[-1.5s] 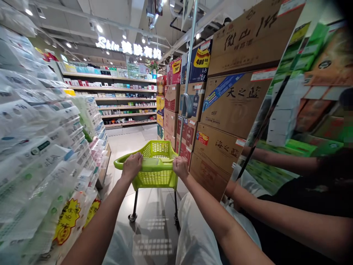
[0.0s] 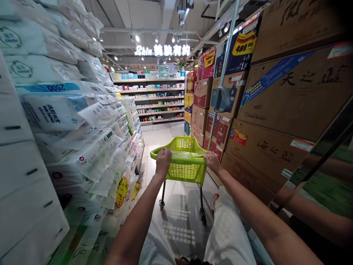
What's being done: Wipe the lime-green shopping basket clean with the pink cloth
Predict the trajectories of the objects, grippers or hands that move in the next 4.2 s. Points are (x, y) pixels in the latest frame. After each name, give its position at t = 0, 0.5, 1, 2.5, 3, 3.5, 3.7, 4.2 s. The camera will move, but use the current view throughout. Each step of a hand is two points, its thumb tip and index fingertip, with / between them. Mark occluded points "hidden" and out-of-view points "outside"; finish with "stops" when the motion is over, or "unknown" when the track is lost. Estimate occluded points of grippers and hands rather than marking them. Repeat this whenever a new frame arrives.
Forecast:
pink cloth: (164, 150) (188, 153) (189, 156) (169, 154) (172, 164) (170, 178) (163, 175) (162, 165)
left hand: (170, 153)/(171, 153) (190, 159)/(193, 158) (192, 164)/(194, 161) (176, 157)/(173, 160) (180, 168)/(180, 167) (168, 176)/(159, 173) (164, 174)/(158, 170) (166, 170)/(168, 164)
right hand: (204, 155)/(206, 162) (206, 155)/(207, 162) (207, 156)/(208, 163) (199, 155)/(197, 152) (204, 155)/(199, 152) (203, 156)/(199, 153) (204, 157)/(199, 154) (210, 155)/(203, 152)

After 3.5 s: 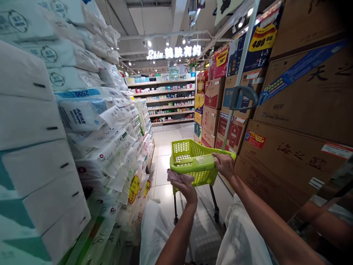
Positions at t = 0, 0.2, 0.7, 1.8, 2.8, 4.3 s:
pink cloth: (180, 177) (173, 174) (173, 165) (189, 163) (185, 181) (186, 185)
left hand: (179, 176)/(169, 172) (174, 174)/(168, 169) (177, 170)/(178, 164) (192, 165)/(196, 164) (193, 182)/(180, 174) (193, 180)/(185, 173)
right hand: (215, 157)/(211, 155) (215, 158)/(211, 155) (222, 156)/(215, 153) (212, 165)/(208, 170) (209, 165)/(207, 170) (217, 167)/(214, 172)

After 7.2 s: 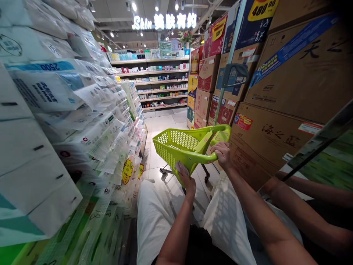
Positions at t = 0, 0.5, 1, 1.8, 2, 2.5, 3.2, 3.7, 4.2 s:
pink cloth: hidden (184, 167) (182, 151) (194, 149) (200, 146) (202, 144) (203, 141) (195, 147) (197, 148)

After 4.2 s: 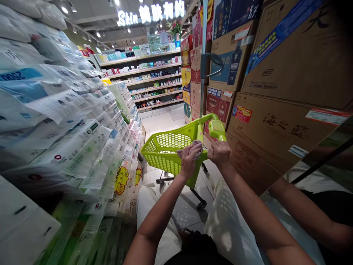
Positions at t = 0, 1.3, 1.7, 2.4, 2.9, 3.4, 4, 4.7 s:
pink cloth: (192, 149) (171, 153) (167, 153) (166, 157) (175, 159) (169, 159) (169, 160) (156, 161)
left hand: (195, 154)/(202, 148) (170, 163)/(170, 149) (170, 165)/(168, 153) (171, 163)/(161, 156) (181, 167)/(176, 157) (171, 165)/(170, 156) (171, 165)/(171, 156) (157, 167)/(156, 159)

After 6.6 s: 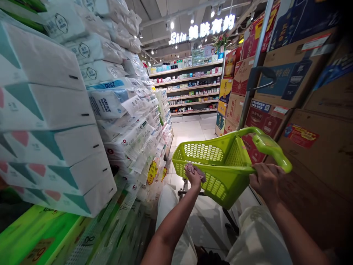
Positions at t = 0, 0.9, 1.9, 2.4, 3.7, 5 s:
pink cloth: (196, 172) (205, 180) (207, 182) (209, 183) (227, 188) (196, 181)
left hand: (191, 170)/(186, 165) (207, 180)/(204, 172) (210, 185)/(208, 178) (211, 185)/(210, 180) (235, 193)/(238, 191) (198, 181)/(201, 179)
right hand: (254, 174)/(252, 171) (253, 174)/(252, 172) (254, 175)/(252, 173) (252, 175)/(251, 173) (254, 175)/(250, 170) (228, 179)/(223, 169)

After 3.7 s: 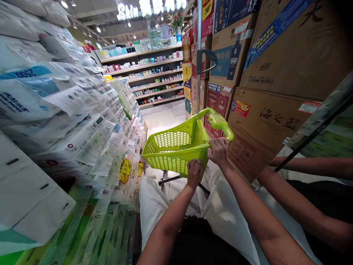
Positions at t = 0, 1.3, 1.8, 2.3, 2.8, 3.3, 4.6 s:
pink cloth: (195, 165) (169, 168) (166, 169) (157, 163) (145, 165) (157, 155) (158, 161)
left hand: (201, 167)/(203, 164) (171, 167)/(174, 165) (168, 168)/(170, 165) (159, 167)/(161, 163) (148, 167)/(145, 162) (159, 159)/(161, 152) (160, 164)/(160, 156)
right hand: (210, 148)/(208, 146) (194, 157)/(190, 150) (196, 153)/(193, 149) (196, 154)/(193, 148) (196, 154)/(193, 149) (196, 154)/(193, 148) (201, 148)/(196, 141)

